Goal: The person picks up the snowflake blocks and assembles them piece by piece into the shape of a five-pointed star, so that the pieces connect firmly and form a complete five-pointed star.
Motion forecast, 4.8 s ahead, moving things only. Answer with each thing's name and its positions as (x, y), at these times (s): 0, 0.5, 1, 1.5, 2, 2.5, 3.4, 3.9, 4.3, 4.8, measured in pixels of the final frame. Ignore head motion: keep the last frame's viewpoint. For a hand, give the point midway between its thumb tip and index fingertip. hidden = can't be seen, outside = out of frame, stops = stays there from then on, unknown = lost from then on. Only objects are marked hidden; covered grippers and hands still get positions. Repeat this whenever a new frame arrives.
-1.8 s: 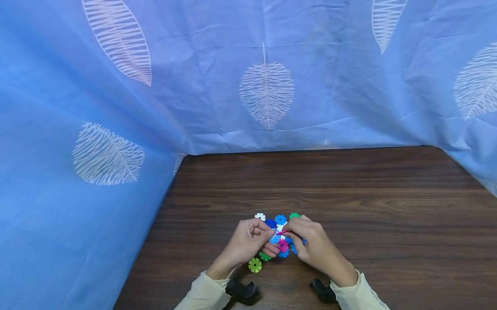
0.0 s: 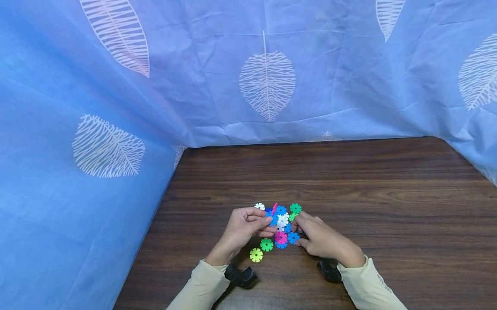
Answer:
blue snowflake block: (272, 219) (271, 219) (272, 219) (275, 222) (276, 225) (277, 224) (312, 199) (315, 204) stops
pink snowflake block: (274, 209) (274, 208) (275, 209) (278, 212) (281, 215) (281, 214) (322, 197) (324, 202) stops
blue snowflake block: (294, 238) (293, 237) (291, 225) (287, 216) (285, 220) (286, 220) (320, 201) (323, 206) stops
green snowflake block: (266, 245) (266, 245) (266, 245) (266, 245) (266, 245) (266, 245) (266, 244) (265, 242) (268, 231) (269, 223)
left hand: (277, 220) (276, 219) (276, 218) (278, 220) (281, 223) (282, 222) (273, 247) (272, 245) (275, 231) (276, 224)
right hand: (300, 237) (297, 237) (295, 229) (292, 220) (291, 222) (292, 223) (329, 207) (331, 211) (331, 209) (310, 222)

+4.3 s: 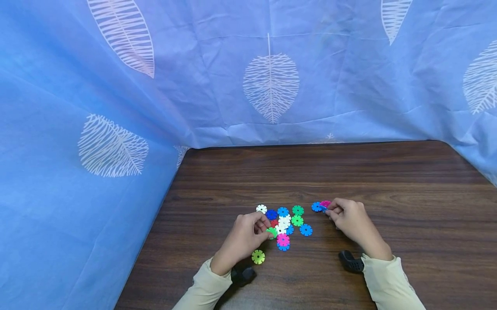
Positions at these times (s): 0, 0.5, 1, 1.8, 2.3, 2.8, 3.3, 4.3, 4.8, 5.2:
green snowflake block: (271, 232) (272, 225) (273, 224) (275, 226) (277, 227) (279, 229) (279, 226) (274, 222) (278, 223) (278, 223)
blue snowflake block: (306, 230) (305, 229) (305, 228) (298, 222) (288, 224) (288, 226) (287, 222) (277, 214) (281, 215) (281, 215)
pink snowflake block: (283, 240) (283, 240) (283, 240) (283, 240) (283, 240) (283, 240) (283, 240) (283, 241) (287, 238) (291, 224)
left hand: (277, 233) (279, 225) (279, 224) (281, 225) (282, 227) (284, 229) (284, 226) (278, 224) (283, 225) (283, 223)
right hand: (334, 211) (313, 224) (309, 230) (301, 226) (294, 227) (294, 230) (291, 224) (289, 240) (293, 238) (295, 228)

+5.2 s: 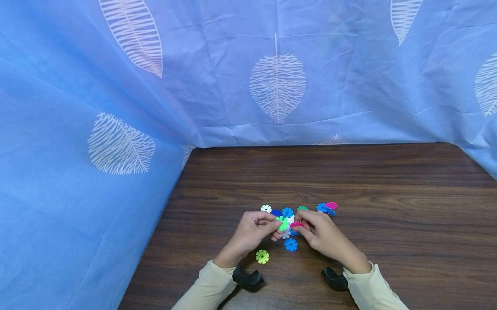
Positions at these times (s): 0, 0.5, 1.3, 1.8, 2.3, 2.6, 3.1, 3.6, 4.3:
green snowflake block: (283, 224) (282, 223) (283, 226) (285, 228) (296, 216) (313, 207) (347, 202) (346, 210) (345, 212)
blue snowflake block: (287, 215) (287, 215) (288, 218) (290, 220) (305, 211) (323, 203) (357, 199) (356, 207) (355, 208)
pink snowflake block: (297, 225) (295, 219) (293, 224) (293, 226) (305, 216) (322, 208) (358, 203) (356, 211) (356, 215)
left hand: (288, 224) (288, 223) (288, 225) (290, 226) (285, 223) (280, 227) (280, 235) stops
right hand: (300, 229) (301, 221) (298, 226) (298, 228) (314, 222) (331, 214) (365, 209) (365, 218) (366, 218)

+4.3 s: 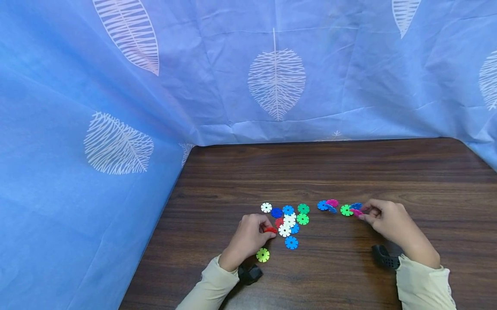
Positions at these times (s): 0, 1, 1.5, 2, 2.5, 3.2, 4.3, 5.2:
red snowflake block: (269, 230) (270, 219) (273, 220) (274, 218) (274, 217) (275, 221) (271, 216) (273, 216)
blue snowflake block: (291, 243) (291, 243) (288, 240) (288, 214) (284, 214) (282, 217) (274, 206) (276, 205)
left hand: (280, 235) (280, 222) (280, 217) (281, 215) (280, 214) (281, 219) (277, 217) (277, 214)
right hand: (367, 215) (299, 239) (295, 241) (293, 220) (293, 216) (289, 220) (292, 218) (297, 223)

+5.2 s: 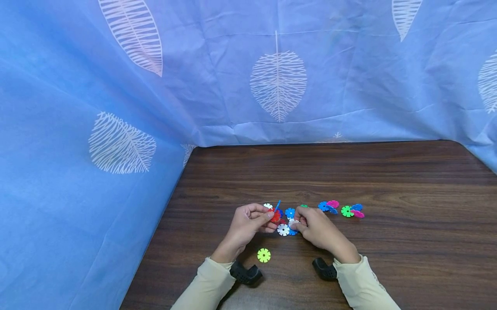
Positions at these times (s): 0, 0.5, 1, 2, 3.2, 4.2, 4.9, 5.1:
red snowflake block: (275, 216) (275, 215) (274, 215) (278, 219) (322, 218) (331, 220) stops
blue snowflake block: (278, 206) (279, 206) (280, 206) (284, 210) (331, 213) (339, 217) stops
white snowflake block: (293, 222) (286, 214) (284, 212) (284, 217) (330, 219) (339, 222) stops
left hand: (278, 215) (279, 212) (279, 212) (282, 215) (270, 224) (269, 228) (270, 221) (270, 219)
right hand: (299, 224) (292, 213) (292, 214) (292, 220) (340, 225) (348, 222) (293, 228) (289, 229)

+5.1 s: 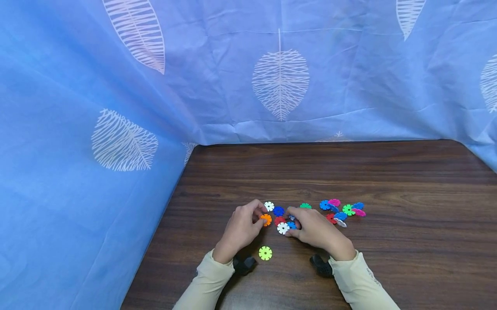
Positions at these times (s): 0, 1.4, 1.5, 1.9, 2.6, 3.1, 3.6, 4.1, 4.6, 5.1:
orange snowflake block: (266, 220) (273, 220) (273, 220) (273, 219) (276, 220) (277, 217) stops
white snowflake block: (283, 228) (285, 216) (286, 216) (282, 216) (283, 215) (283, 212) (279, 203) stops
blue snowflake block: (292, 226) (292, 226) (292, 226) (292, 226) (292, 226) (292, 226) (291, 227) (292, 229) (290, 217) (288, 212)
left hand: (271, 218) (279, 217) (279, 217) (279, 217) (281, 218) (280, 215) stops
right hand: (291, 228) (290, 218) (289, 219) (288, 219) (289, 219) (295, 219) (296, 228) (297, 229) (293, 222) (292, 217)

